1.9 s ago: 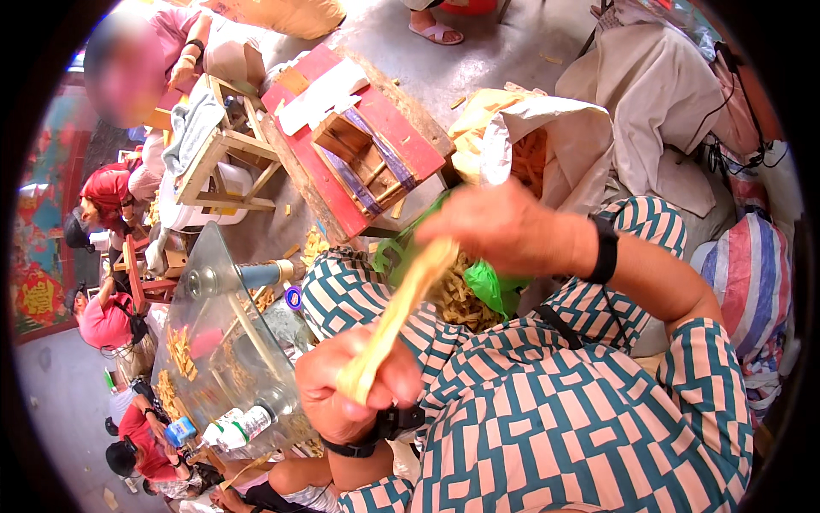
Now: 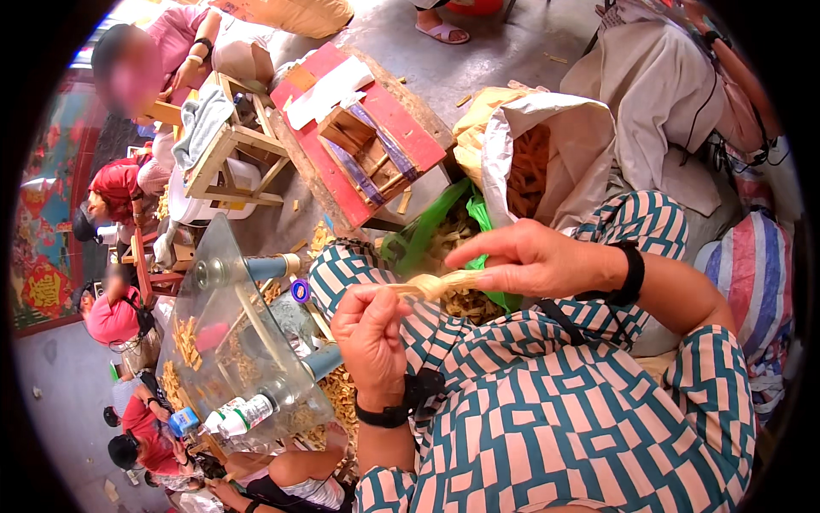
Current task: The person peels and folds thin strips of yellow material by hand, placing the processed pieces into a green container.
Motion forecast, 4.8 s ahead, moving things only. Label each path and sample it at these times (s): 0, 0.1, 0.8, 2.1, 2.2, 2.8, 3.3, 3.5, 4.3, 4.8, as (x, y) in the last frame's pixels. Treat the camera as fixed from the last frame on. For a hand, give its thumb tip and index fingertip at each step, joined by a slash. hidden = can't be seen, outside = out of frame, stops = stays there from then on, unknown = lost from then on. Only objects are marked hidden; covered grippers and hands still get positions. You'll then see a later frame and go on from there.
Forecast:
long thin yellow strip: (433, 285) (434, 284) (466, 295) (419, 241) (419, 237) (455, 283) (457, 277) (460, 257) (440, 283) (451, 285)
left hand: (386, 288)/(390, 296) (381, 285)/(386, 294) (455, 308)/(457, 288) (394, 289)/(417, 305) (383, 298)/(410, 314) (466, 311)/(460, 297) (416, 283)/(424, 265) (444, 301)/(453, 291) (394, 289)/(392, 297) (436, 297)/(426, 259)
right hand: (475, 284)/(449, 264) (478, 286)/(458, 270) (492, 283)/(494, 275) (452, 197)/(430, 184) (458, 180)/(434, 166) (454, 284)/(466, 304) (459, 282)/(456, 282) (454, 260)/(440, 242) (473, 272)/(445, 253) (482, 280)/(497, 275)

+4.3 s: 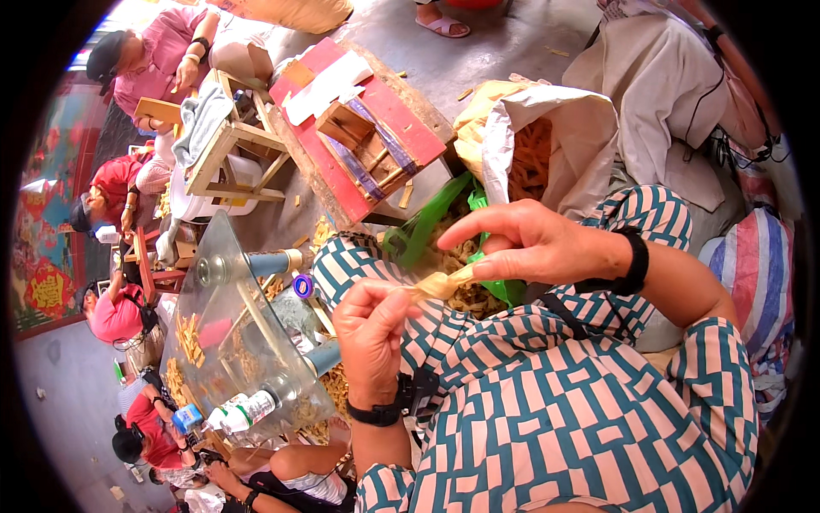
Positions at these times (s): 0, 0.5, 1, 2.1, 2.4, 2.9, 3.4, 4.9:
long thin yellow strip: (442, 283) (454, 286) (432, 235) (426, 245) (383, 295) (472, 302) (457, 270) (472, 294)
left hand: (395, 290)/(393, 298) (438, 298)/(428, 259) (403, 260)/(407, 245) (401, 295)/(419, 300) (347, 381)/(371, 370) (473, 321)/(472, 306) (427, 278)/(427, 265) (453, 309)/(455, 293)
right hand: (476, 273)/(448, 253) (486, 280)/(500, 275) (479, 220)/(476, 213) (449, 197)/(431, 179) (451, 310)/(438, 299) (461, 291)/(475, 314) (460, 275)/(456, 274) (505, 285)/(509, 281)

